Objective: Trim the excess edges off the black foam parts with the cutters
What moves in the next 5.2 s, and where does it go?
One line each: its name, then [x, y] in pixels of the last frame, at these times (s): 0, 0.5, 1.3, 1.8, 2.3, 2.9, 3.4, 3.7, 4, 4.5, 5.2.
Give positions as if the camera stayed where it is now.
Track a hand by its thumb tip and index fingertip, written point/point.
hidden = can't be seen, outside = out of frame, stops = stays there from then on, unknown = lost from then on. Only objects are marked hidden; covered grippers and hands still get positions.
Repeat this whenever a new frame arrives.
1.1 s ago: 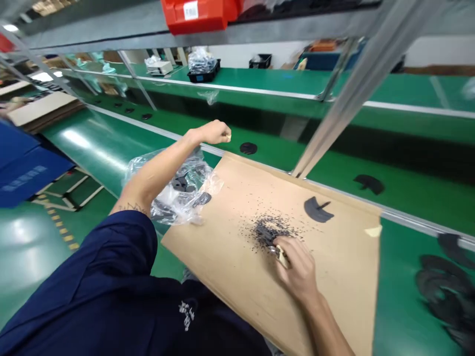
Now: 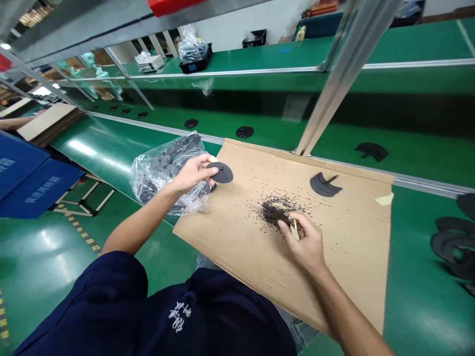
yellow-handled cutters: [294, 228] [313, 220] [305, 220] [307, 220] [304, 221] [304, 227] [299, 235] [298, 236] [298, 235] [300, 232] [292, 228]
black oval foam piece: [220, 173] [268, 189] [271, 212] [275, 213] [277, 216] [276, 218] [273, 225] [272, 227] [271, 228] [271, 223] [269, 224]
black crescent foam piece with stem: [275, 213] [291, 216] [294, 215] [292, 217] [290, 219] [286, 222] [284, 230] [282, 232] [282, 232] [283, 228] [277, 227]
left hand: [221, 169]/[215, 166] [268, 192]/[264, 186] [271, 199]/[269, 189] [274, 206]/[265, 201] [275, 209]/[273, 198] [273, 215]/[279, 206] [278, 224]/[284, 211] [277, 226]/[286, 211] [276, 225]/[285, 214] [278, 224]/[282, 212] [275, 225]/[284, 217]
right hand: [280, 220]/[282, 217] [294, 213]/[299, 220] [287, 213]/[289, 213] [291, 212]/[289, 211] [286, 214]/[287, 212] [282, 221]/[288, 212] [283, 227]/[284, 224] [282, 228]/[282, 224] [283, 228]/[282, 224] [283, 224]/[286, 222] [293, 222]/[286, 216]

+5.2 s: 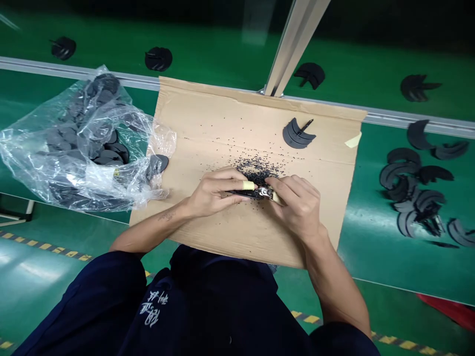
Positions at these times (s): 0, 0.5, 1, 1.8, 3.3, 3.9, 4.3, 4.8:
yellow-handled cutters: [269, 194] [277, 197] [290, 190] [269, 197] [296, 181] [261, 195] [308, 201] [287, 191]
clear plastic bag of black parts: [85, 144] [85, 144] [85, 144] [85, 144] [85, 144] [85, 144] [76, 135] [63, 123]
black oval foam piece: [243, 193] [247, 190] [246, 187] [250, 197] [181, 61] stops
black crescent foam piece with stem: [252, 194] [258, 193] [256, 190] [258, 200] [184, 61] stops
black crescent foam piece with stem: [310, 74] [310, 74] [310, 74] [310, 74] hidden [231, 181] [288, 184] [272, 176]
left hand: [250, 199]/[259, 188] [251, 191]/[251, 179] [237, 184]/[254, 180] [243, 195]/[256, 189] unknown
right hand: [269, 186]/[261, 181] [260, 193]/[260, 189] [280, 184]/[272, 178] [283, 183]/[270, 180] [302, 180]/[291, 166] [246, 189]/[242, 182] [275, 192]/[292, 188] [256, 185]/[276, 179]

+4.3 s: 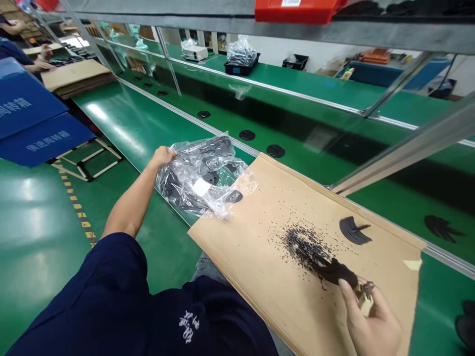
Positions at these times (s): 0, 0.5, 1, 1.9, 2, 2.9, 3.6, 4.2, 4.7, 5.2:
yellow-handled cutters: [366, 299] [348, 278] [358, 292] [346, 263] [348, 266] [344, 269] [335, 270] [337, 278] [339, 286] [336, 284]
clear plastic bag of black parts: [207, 165] [208, 156] [213, 173] [206, 164] stops
black crescent foam piece with stem: [338, 274] [325, 259] [334, 270] [315, 247] [316, 250] [317, 255] [314, 254] [316, 260] [317, 269] [316, 269]
black oval foam piece: hidden hidden hidden [243, 181] [245, 183] [306, 243] [306, 246] [308, 253] [309, 258] [310, 259]
right hand: [336, 273]/[345, 279] [323, 258]/[332, 263] [332, 268]/[339, 273] [326, 249]/[329, 259] [328, 252]/[331, 262] [325, 254]/[326, 260] [318, 254]/[316, 258] [316, 260]/[321, 260] [316, 266]/[322, 266] [314, 266]/[320, 265]

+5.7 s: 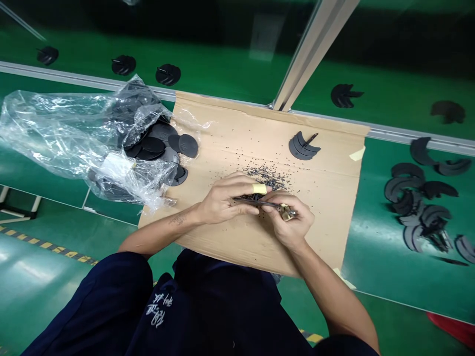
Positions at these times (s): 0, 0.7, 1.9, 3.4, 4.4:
yellow-handled cutters: [286, 212] [280, 197] [276, 194] [287, 194] [277, 199]
black crescent foam piece with stem: [264, 203] [256, 196] [258, 196] [264, 188] [261, 199]
black oval foam piece: [250, 200] [246, 194] [249, 196] [254, 186] [251, 196]
left hand: [261, 210]/[270, 191] [259, 202]/[263, 188] [258, 198]/[262, 191] [254, 189]/[261, 179] [252, 200]/[262, 188]
right hand: [261, 202]/[265, 202] [275, 193]/[267, 187] [287, 189]/[281, 193] [281, 201]/[283, 176] [280, 200]/[275, 184]

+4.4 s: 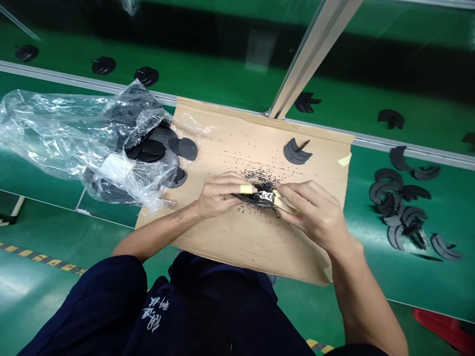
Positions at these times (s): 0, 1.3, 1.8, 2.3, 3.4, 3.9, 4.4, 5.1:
yellow-handled cutters: [275, 200] hidden [286, 189] [288, 188] [286, 182] [288, 190] [286, 191] [282, 207]
black crescent foam piece with stem: [259, 200] [244, 47] [212, 78] stops
black oval foam piece: [250, 198] [238, 48] [208, 77] stops
black crescent foam piece with stem: [305, 102] [305, 102] [305, 102] hidden [256, 182] [260, 187] [261, 188] [261, 197]
black oval foam piece: hidden hidden hidden hidden [189, 146] [252, 188] [250, 187] [250, 195]
left hand: [251, 200]/[261, 189] [239, 61]/[250, 56] [268, 81]/[268, 80] unknown

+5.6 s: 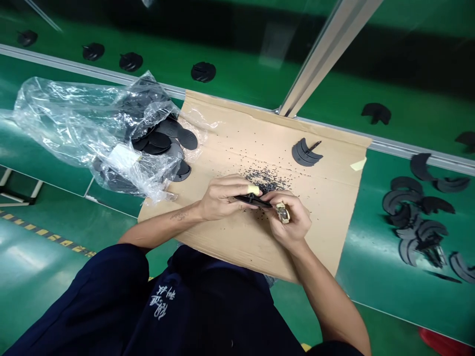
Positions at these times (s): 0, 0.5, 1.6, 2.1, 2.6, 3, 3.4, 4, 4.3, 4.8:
yellow-handled cutters: [283, 213] [286, 211] [271, 200] [278, 193] [273, 199] [278, 192] [276, 204] [279, 197] [274, 199] [274, 200]
black crescent foam piece with stem: [262, 203] [262, 202] [253, 197] [254, 189] [253, 195] [254, 191] [258, 193] [259, 199] stops
black oval foam piece: [249, 199] [247, 198] [242, 195] [244, 189] [244, 194] [243, 190] [246, 191] [250, 196] stops
left hand: [258, 207]/[267, 191] [259, 211]/[264, 193] [254, 203]/[258, 190] [255, 197]/[258, 183] [254, 204]/[260, 189] [255, 198]/[257, 184] [252, 195]/[259, 182] [243, 194]/[257, 189] [246, 196]/[257, 190] [253, 200]/[257, 190]
right hand: [264, 202]/[268, 203] [262, 201]/[269, 203] [274, 192]/[269, 193] [279, 189]/[272, 185] [273, 192]/[267, 189] [276, 190]/[273, 185] [266, 197]/[267, 197] [281, 191]/[274, 188] [278, 194]/[271, 189] [277, 190]/[273, 193]

